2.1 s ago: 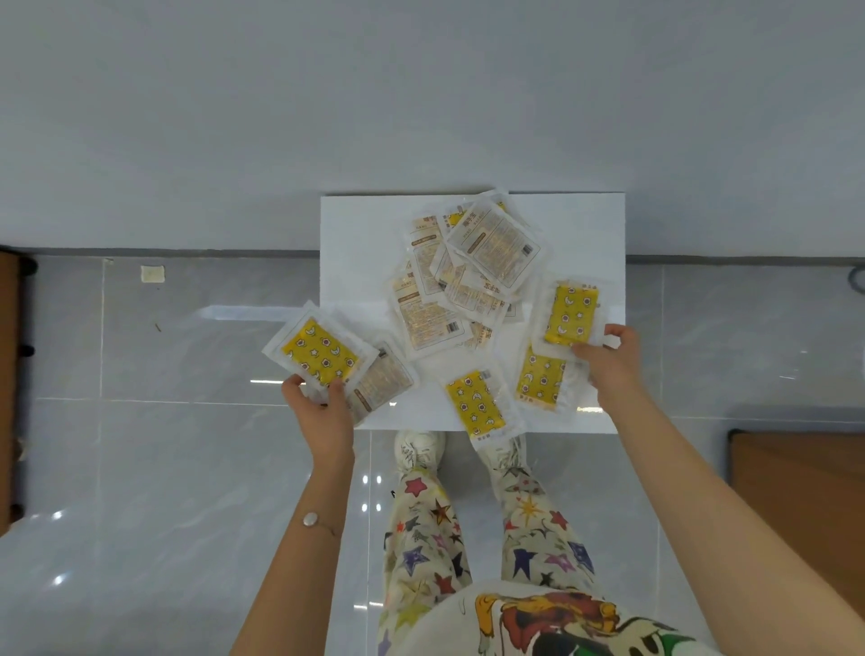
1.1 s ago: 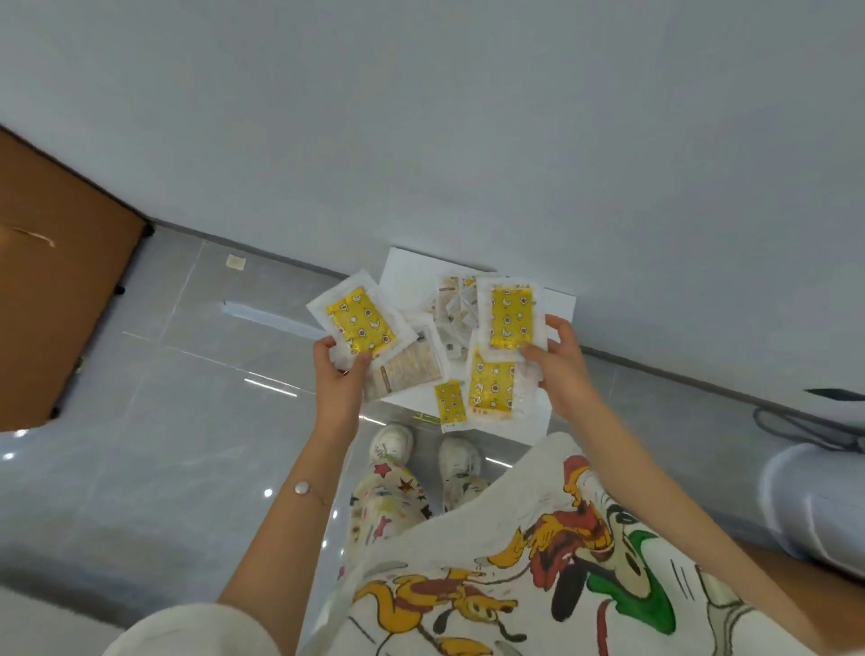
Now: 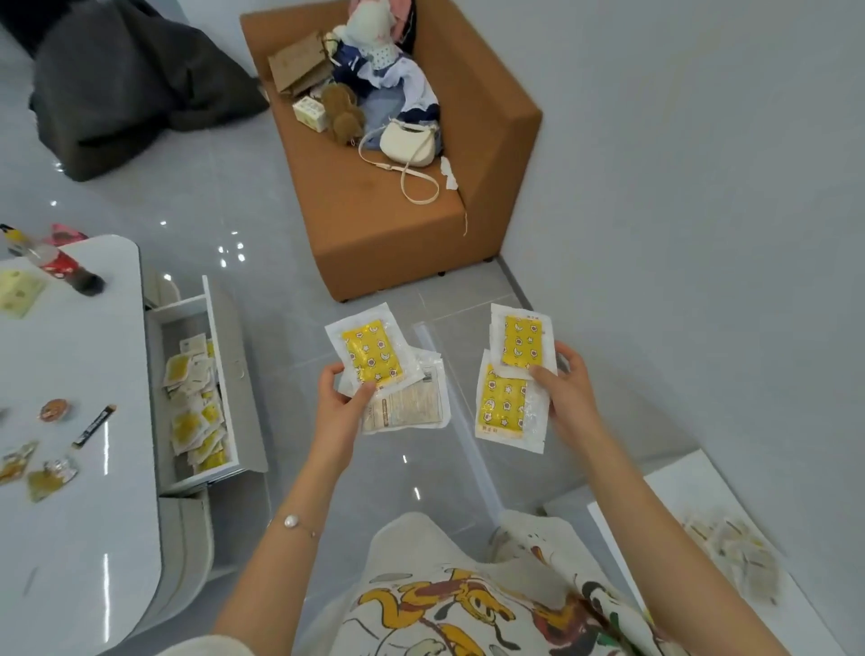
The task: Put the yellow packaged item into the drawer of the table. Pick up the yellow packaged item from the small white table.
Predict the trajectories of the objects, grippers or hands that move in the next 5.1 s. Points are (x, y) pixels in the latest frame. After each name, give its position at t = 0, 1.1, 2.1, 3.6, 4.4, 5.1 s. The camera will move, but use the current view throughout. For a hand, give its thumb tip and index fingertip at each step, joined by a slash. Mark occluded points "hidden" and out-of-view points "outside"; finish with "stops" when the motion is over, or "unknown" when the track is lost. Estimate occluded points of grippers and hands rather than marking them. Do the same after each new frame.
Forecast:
bunch of yellow and white sachets: (388, 372) (216, 320) (150, 369) (90, 361) hidden hidden
bunch of yellow and white sachets: (514, 375) (269, 259) (161, 303) (89, 323) hidden hidden
left hand: (372, 382)/(353, 366) (213, 332)/(191, 344) (150, 373)/(145, 386) (78, 369)/(47, 396) (128, 465)/(117, 536) (451, 597)/(524, 645)
right hand: (529, 372)/(549, 347) (263, 241)/(258, 226) (149, 295)/(146, 297) (38, 320)/(14, 323) (1, 466)/outside outside

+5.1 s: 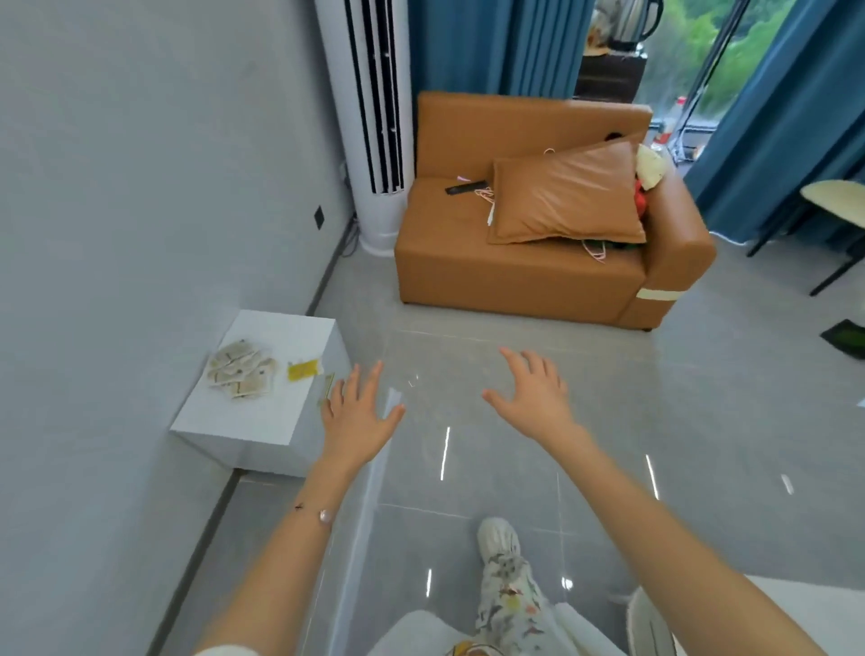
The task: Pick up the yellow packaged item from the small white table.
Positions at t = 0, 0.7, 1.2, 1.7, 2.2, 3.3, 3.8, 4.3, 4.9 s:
bunch of sachets with beige printed backs: hidden (252, 384) (252, 384) (252, 384) (251, 388) (241, 391) (238, 375) (207, 371) (285, 550)
bunch of yellow and white sachets: (303, 369) (303, 369) (303, 369) (303, 369) (287, 361) (247, 349) (250, 344) (218, 317) (192, 498)
left hand: (402, 403)/(376, 361) (335, 337)/(295, 325) (249, 338)/(214, 334) (261, 374)/(238, 383) (253, 380)/(227, 397) (241, 390)/(237, 395) (232, 375)/(221, 386) (205, 367)/(193, 387) (292, 555)/(297, 593)
right hand: (485, 386)/(507, 345) (385, 295)/(382, 266) (306, 289)/(302, 269) (299, 360)/(290, 347) (292, 354)/(286, 350) (247, 346)/(247, 340) (250, 339)/(247, 332) (218, 312)/(209, 310) (190, 480)/(177, 486)

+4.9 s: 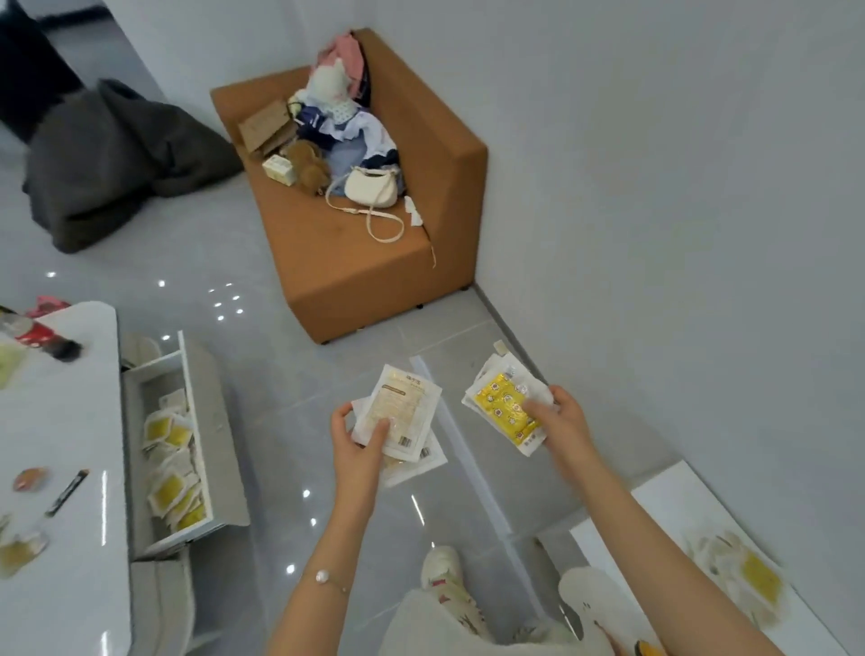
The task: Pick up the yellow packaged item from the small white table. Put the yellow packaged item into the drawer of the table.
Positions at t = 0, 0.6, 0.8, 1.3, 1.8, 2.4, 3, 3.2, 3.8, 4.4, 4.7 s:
bunch of sachets with beige printed backs: (400, 422) (236, 380) (210, 355) (141, 363) (95, 400) (176, 484) (152, 490) (126, 476) hidden hidden hidden
bunch of yellow and white sachets: (508, 403) (317, 311) (276, 279) (175, 276) (105, 313) (163, 428) (159, 443) (162, 454) (162, 454) (162, 454) hidden
left hand: (386, 420)/(362, 404) (219, 381)/(189, 381) (191, 359)/(164, 364) (123, 370)/(103, 387) (81, 406)/(69, 429) (174, 489)/(173, 504) (152, 490)/(138, 506) (128, 470)/(113, 489) (25, 415)/outside (133, 524)/(135, 612) (272, 620)/outside
right hand: (524, 410)/(527, 400) (330, 306)/(332, 298) (290, 274)/(290, 267) (183, 270)/(183, 267) (113, 306)/(107, 302) (163, 420)/(156, 421) (155, 432)/(146, 430) (125, 420)/(113, 420) outside (45, 539)/outside outside

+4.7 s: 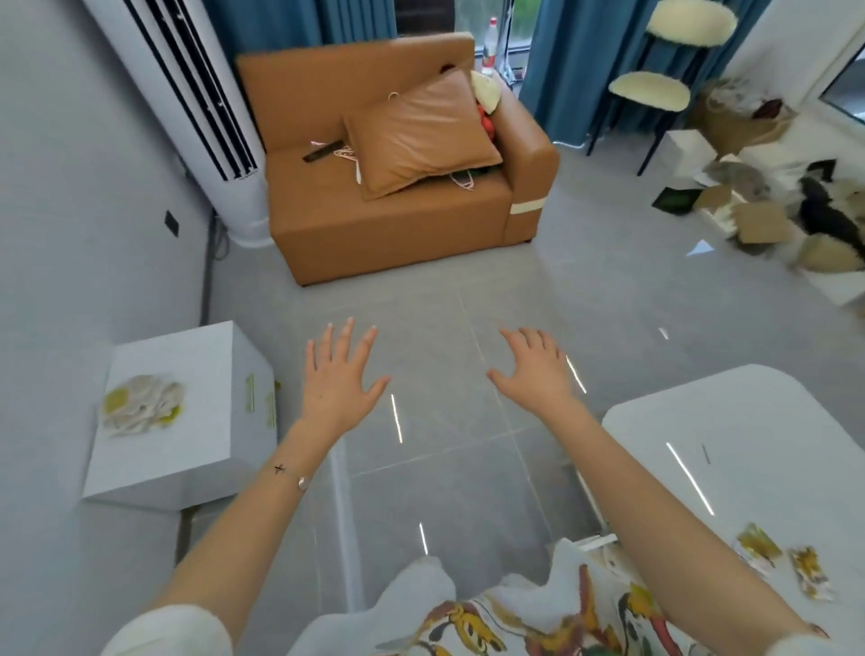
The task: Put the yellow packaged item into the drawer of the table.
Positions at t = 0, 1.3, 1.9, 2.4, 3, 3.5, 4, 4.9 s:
bunch of sachets with beige printed backs: hidden hidden (72, 376) (121, 422) (124, 417) (114, 415) (136, 427) (395, 560)
bunch of yellow and white sachets: (116, 399) (116, 399) (116, 399) (115, 401) (138, 377) (140, 376) (93, 378) (238, 639)
left hand: (386, 372)/(370, 325) (154, 318)/(110, 316) (120, 357)/(91, 374) (129, 414)/(119, 445) (128, 408)/(122, 429) (113, 421)/(100, 431) (130, 439)/(122, 463) (413, 561)/(470, 584)
right hand: (491, 370)/(507, 327) (199, 258)/(179, 238) (125, 319)/(108, 313) (117, 399)/(115, 379) (140, 376)/(129, 361) (142, 375)/(126, 369) (86, 371)/(52, 378) (227, 627)/outside

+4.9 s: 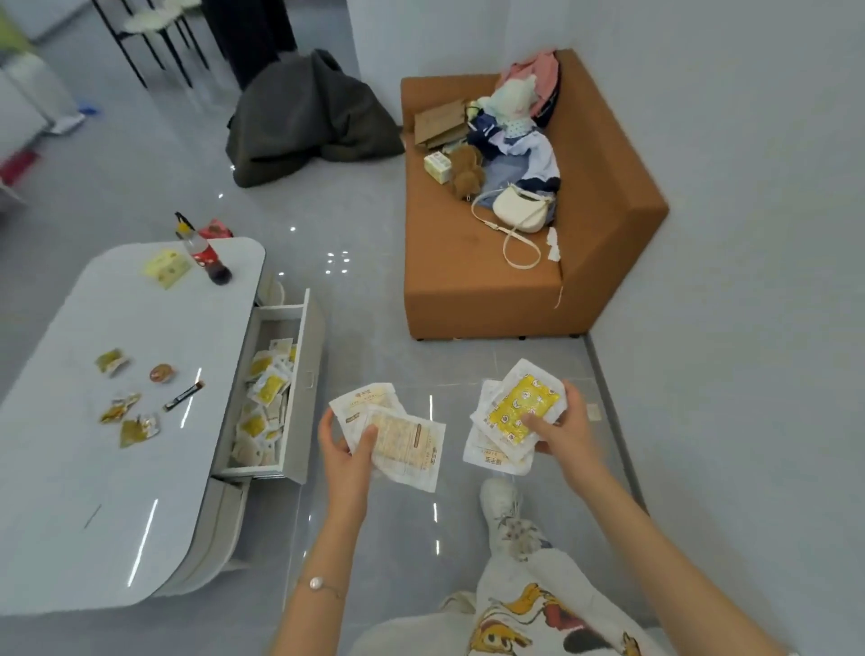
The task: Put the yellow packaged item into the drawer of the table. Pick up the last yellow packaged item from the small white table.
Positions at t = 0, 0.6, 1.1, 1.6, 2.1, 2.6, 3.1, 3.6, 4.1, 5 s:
bunch of sachets with beige printed backs: (392, 436) (354, 342) (315, 332) (231, 336) (253, 412) (255, 427) (187, 345) hidden hidden hidden
bunch of yellow and white sachets: (516, 414) (442, 286) (368, 266) (275, 263) (266, 357) (264, 382) (206, 327) hidden hidden hidden
left hand: (375, 428)/(337, 404) (336, 343)/(298, 347) (297, 337)/(264, 351) (214, 340)/(191, 358) (243, 419)/(241, 433) (250, 431)/(242, 447) (164, 344)/(142, 374) (130, 340)/(92, 405) (246, 575)/outside outside
right hand: (521, 417)/(542, 389) (446, 284)/(448, 255) (370, 261)/(370, 243) (273, 256)/(274, 246) (263, 352)/(261, 344) (264, 376)/(257, 363) (183, 320)/(161, 313) (105, 319)/(37, 326) (168, 536)/(68, 616) outside

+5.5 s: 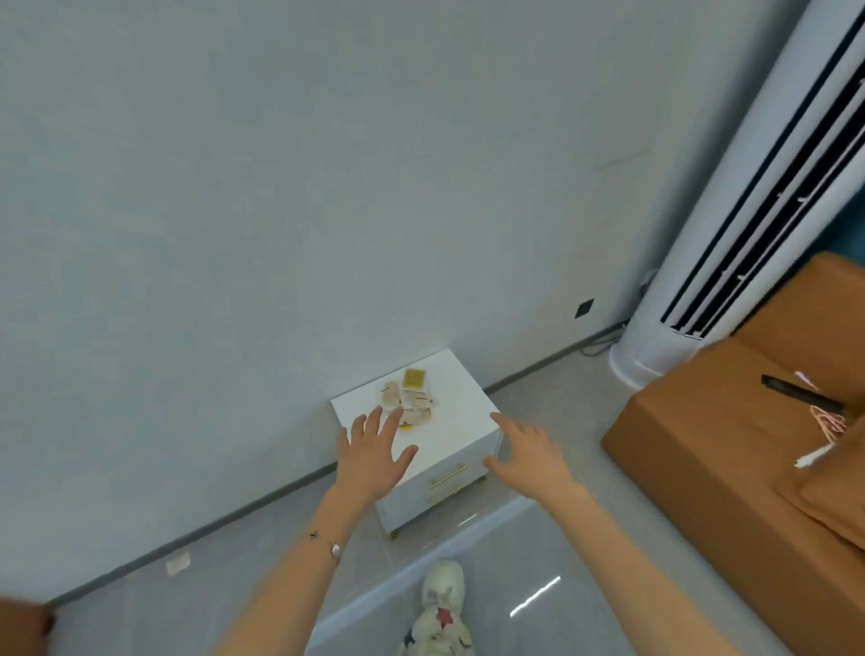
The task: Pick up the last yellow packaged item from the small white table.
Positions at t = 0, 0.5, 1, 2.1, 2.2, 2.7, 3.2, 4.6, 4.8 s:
bunch of sachets with beige printed backs: (391, 395) (391, 395) (391, 395) (385, 406) (386, 408) (388, 419) (397, 430) outside outside
bunch of yellow and white sachets: (414, 379) (414, 379) (414, 379) (411, 398) (415, 401) (420, 404) (421, 405) outside outside
left hand: (413, 441)/(397, 405) (396, 366)/(381, 351) (400, 404)/(392, 399) (387, 412)/(381, 413) (385, 413)/(380, 414) (388, 424)/(379, 426) (396, 435)/(389, 436) outside outside
right hand: (485, 454)/(494, 409) (460, 355)/(463, 332) (420, 386)/(425, 374) (414, 406)/(418, 385) (419, 408)/(421, 384) (424, 411)/(423, 393) (420, 410)/(429, 387) outside outside

